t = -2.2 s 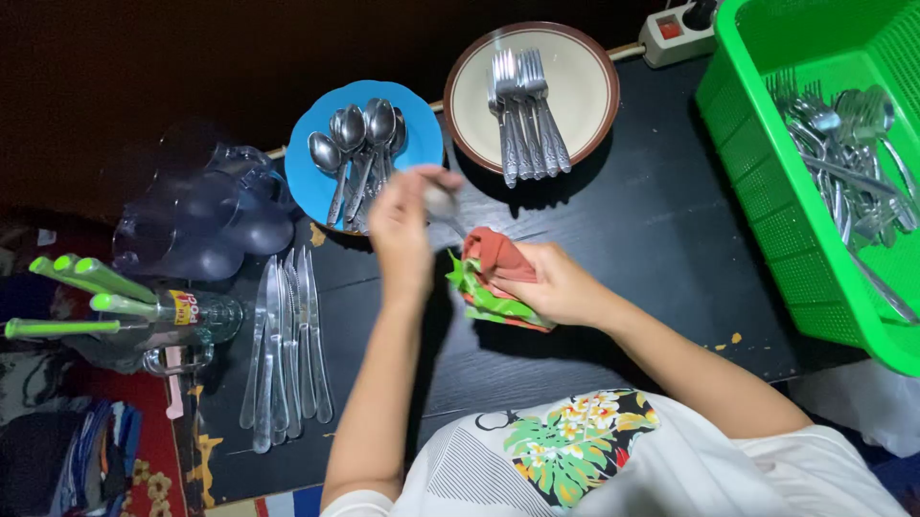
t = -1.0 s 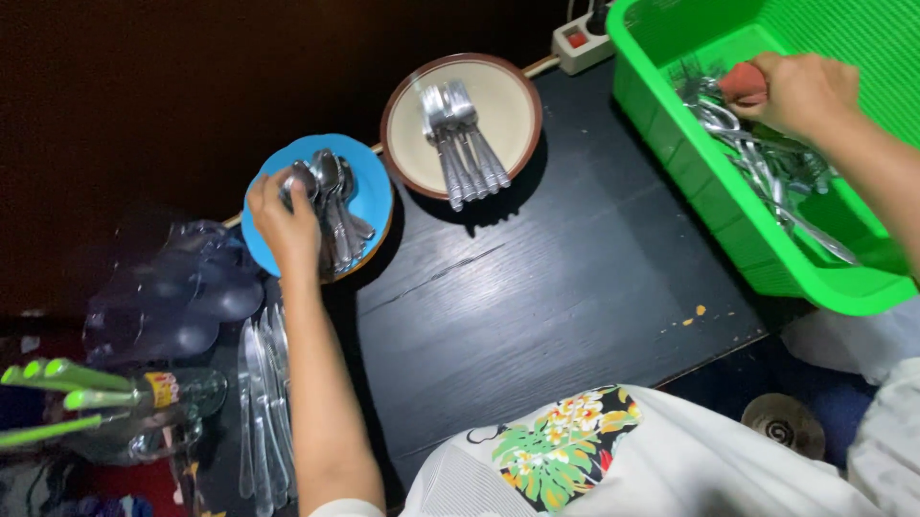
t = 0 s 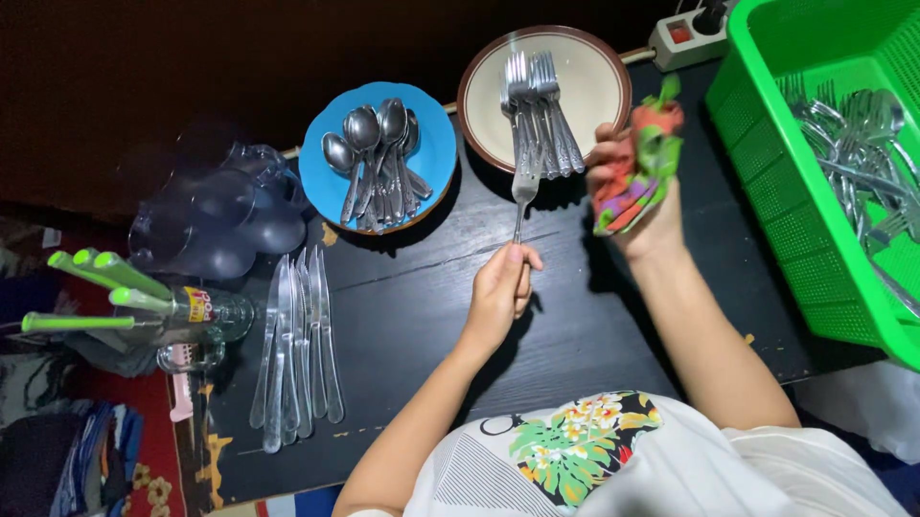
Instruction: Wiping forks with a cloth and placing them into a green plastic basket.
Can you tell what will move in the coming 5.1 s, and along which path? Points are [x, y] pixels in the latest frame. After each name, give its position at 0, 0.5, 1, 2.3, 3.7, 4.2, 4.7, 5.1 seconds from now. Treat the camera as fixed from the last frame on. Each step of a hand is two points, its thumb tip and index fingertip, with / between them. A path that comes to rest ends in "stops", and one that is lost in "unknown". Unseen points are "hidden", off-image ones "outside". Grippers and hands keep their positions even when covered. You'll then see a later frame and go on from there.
red and green cloth: [640, 161] [550, 221] [577, 194] [556, 261] outside [876, 88] outside [609, 161]
metal fork: [520, 215] [532, 265] [548, 258] [507, 207] [554, 104] hidden hidden hidden
metal spoon: hidden hidden hidden hidden hidden hidden [851, 166] [515, 205]
left hand: [516, 249]/[538, 269] [538, 269]/[541, 296] [542, 268]/[543, 297] [479, 164]/[501, 171] [553, 107]/[555, 88] [526, 228]/[536, 219] [536, 252]/[546, 229] [509, 240]/[521, 263]
right hand: [651, 135]/[621, 133] [555, 205]/[555, 193] [572, 190]/[571, 170] [534, 249]/[532, 272] outside [870, 102]/[877, 88] [815, 186]/[846, 162] [634, 133]/[586, 114]

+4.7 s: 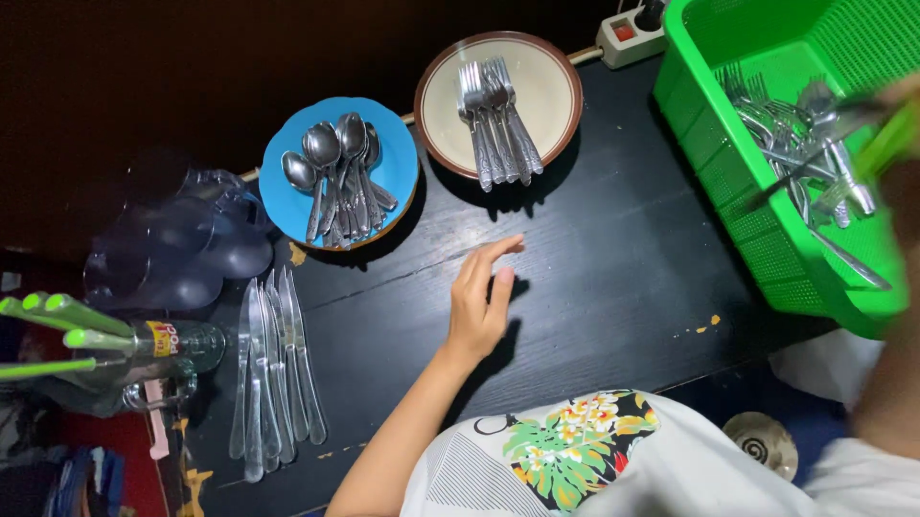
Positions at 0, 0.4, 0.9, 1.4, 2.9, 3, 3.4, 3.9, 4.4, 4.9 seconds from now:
red and green cloth: [884, 136] [572, 174] [563, 202] [549, 204] [473, 281] [477, 281] [669, 256] outside [788, 165] [722, 181]
metal spoon: [798, 169] [487, 218] [524, 265] [515, 266] [439, 255] [446, 246] [338, 170] [369, 151] hidden hidden
left hand: [508, 267]/[517, 242] [483, 254]/[497, 275] [523, 272]/[527, 290] [513, 268]/[517, 283] [402, 224]/[434, 216] [414, 209]/[436, 211] [310, 95]/[310, 98] [322, 131]/[317, 114] [418, 203]/[401, 177] [437, 226]/[437, 202]
right hand: [766, 191]/[793, 165] [593, 145]/[546, 128] [544, 184]/[527, 195] [533, 184]/[519, 182] [458, 292]/[461, 303] [467, 289]/[455, 288] [640, 261]/[624, 260] outside [783, 190]/[800, 169] unknown

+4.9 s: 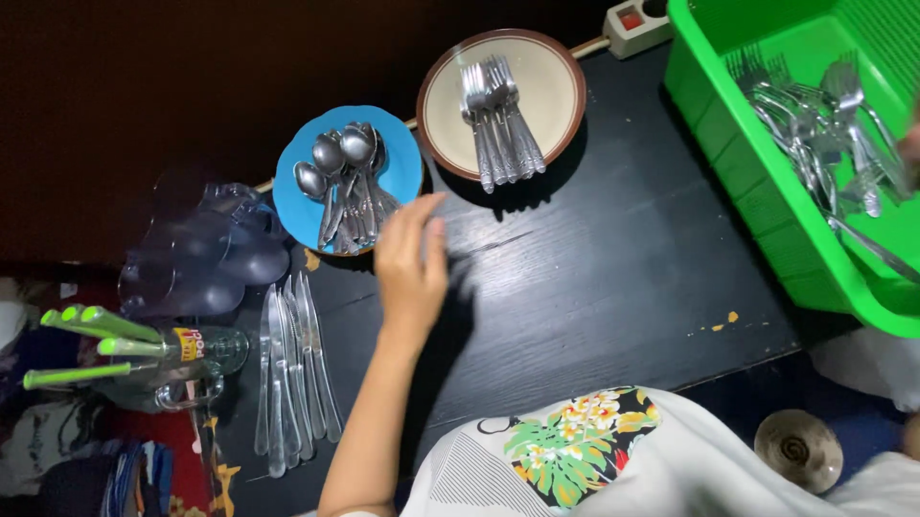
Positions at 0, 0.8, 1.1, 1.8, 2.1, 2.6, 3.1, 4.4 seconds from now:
red and green cloth: [759, 165] [549, 219] [559, 207] [577, 210] [575, 193] [546, 232] [520, 268] outside
metal spoon: hidden [521, 293] [524, 270] [535, 267] [535, 259] [514, 217] [485, 250] [354, 147]
left hand: [442, 224]/[442, 199] [530, 274]/[538, 296] [532, 272]/[543, 292] [538, 279]/[544, 302] [536, 271]/[545, 298] [472, 249]/[486, 230] [453, 236]/[478, 231] [350, 138]/[342, 122]

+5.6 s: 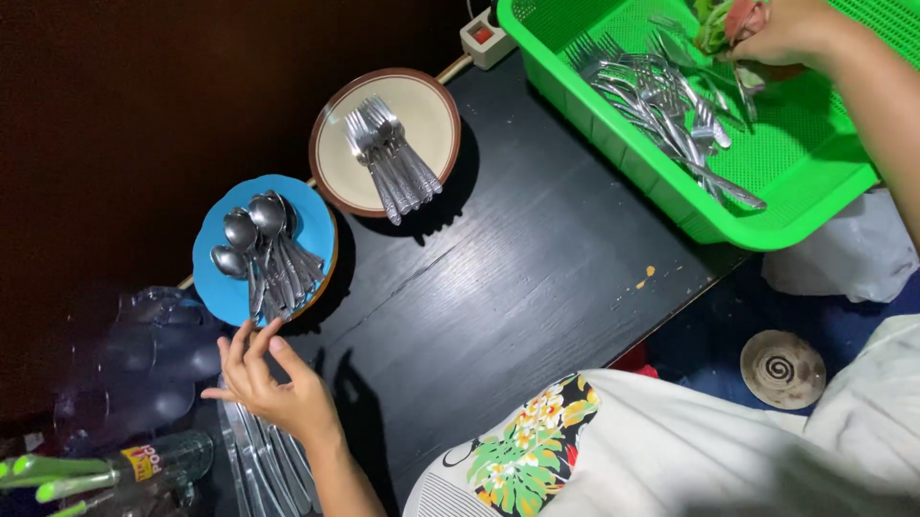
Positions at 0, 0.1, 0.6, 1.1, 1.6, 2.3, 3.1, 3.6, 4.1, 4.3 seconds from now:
red and green cloth: [730, 29] [740, 16] [461, 278] [455, 228] [454, 228] [443, 292] [427, 342] [672, 239] [647, 152] [637, 160]
metal spoon: [746, 89] [747, 76] [419, 249] [448, 301] [435, 297] [407, 265] [394, 322] [246, 283] [238, 249] [238, 249]
bunch of mixed cutlery: [664, 103] [664, 103] [664, 103] [664, 103] [664, 103] [664, 103] [664, 103] [664, 103] [664, 103] [633, 94]
left hand: [273, 337]/[277, 326] [279, 337]/[283, 324] [448, 318]/[469, 315] [442, 322]/[465, 336] [435, 319]/[454, 331] [393, 320]/[397, 297] [347, 312]/[376, 298] [200, 229]/[194, 224] [238, 263]/[223, 253] [236, 284]/[226, 273]
right hand: [720, 59]/[734, 51] [720, 46]/[735, 41] [450, 306]/[439, 273] [433, 250]/[421, 233] [431, 233]/[418, 217] [427, 301]/[418, 277] [420, 364]/[400, 350] [666, 273]/[636, 212] [658, 191]/[657, 155] [656, 195]/[663, 157]

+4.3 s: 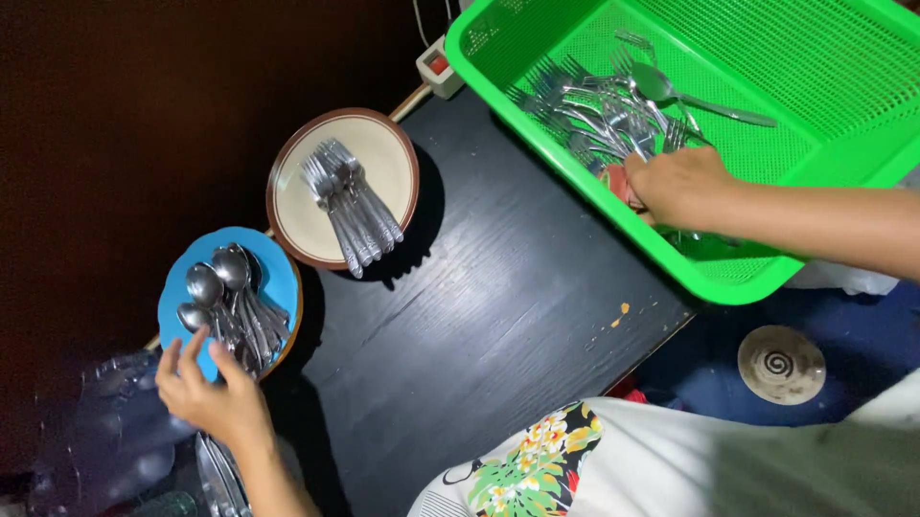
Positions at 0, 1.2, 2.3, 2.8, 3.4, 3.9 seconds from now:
red and green cloth: [621, 184] [470, 297] [426, 273] [452, 239] [424, 354] [421, 368]
metal fork: hidden [440, 258] [424, 326] [391, 292] [351, 351] [336, 352]
bunch of mixed cutlery: [611, 122] [589, 137] stops
left hand: [217, 349]/[207, 338] [436, 332]/[458, 309] [428, 342]/[444, 357] [409, 339]/[432, 351] [293, 336]/[316, 308] [266, 335]/[300, 307]
right hand: [643, 219]/[647, 179] [478, 318]/[452, 294] [407, 259]/[391, 254] [445, 233]/[424, 222] [410, 366]/[407, 359] [405, 396]/[393, 374]

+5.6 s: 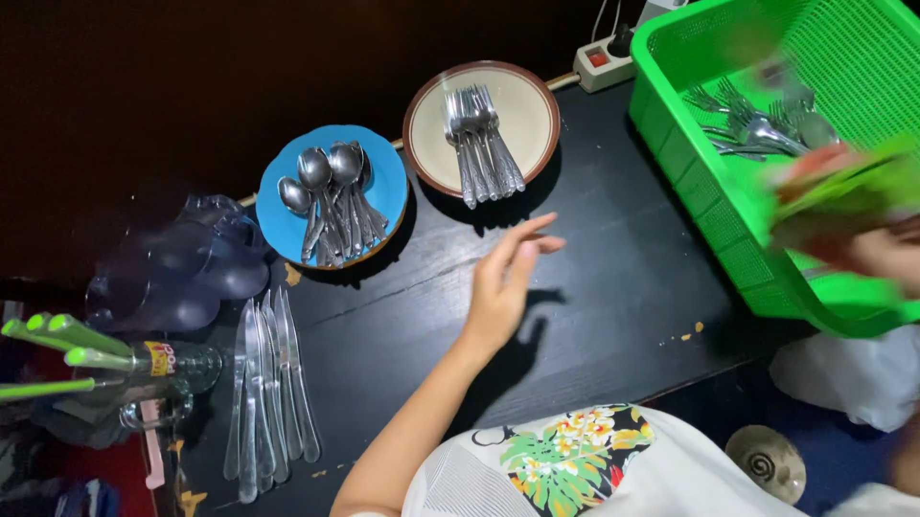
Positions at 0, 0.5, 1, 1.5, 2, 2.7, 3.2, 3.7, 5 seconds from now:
red and green cloth: hidden [585, 211] [551, 191] [496, 251] [502, 245] [514, 231] [502, 247] [525, 239] [525, 311]
metal fork: hidden [473, 235] [446, 239] [492, 240] [491, 272] [498, 268] [491, 273] [510, 288] [464, 241]
left hand: [530, 243]/[545, 221] [470, 248]/[487, 265] [466, 257]/[475, 249] [496, 272]/[504, 289] [500, 278]/[510, 301] [501, 274]/[514, 294] [494, 274]/[508, 297] [503, 283]/[512, 306] [435, 192]/[459, 196]

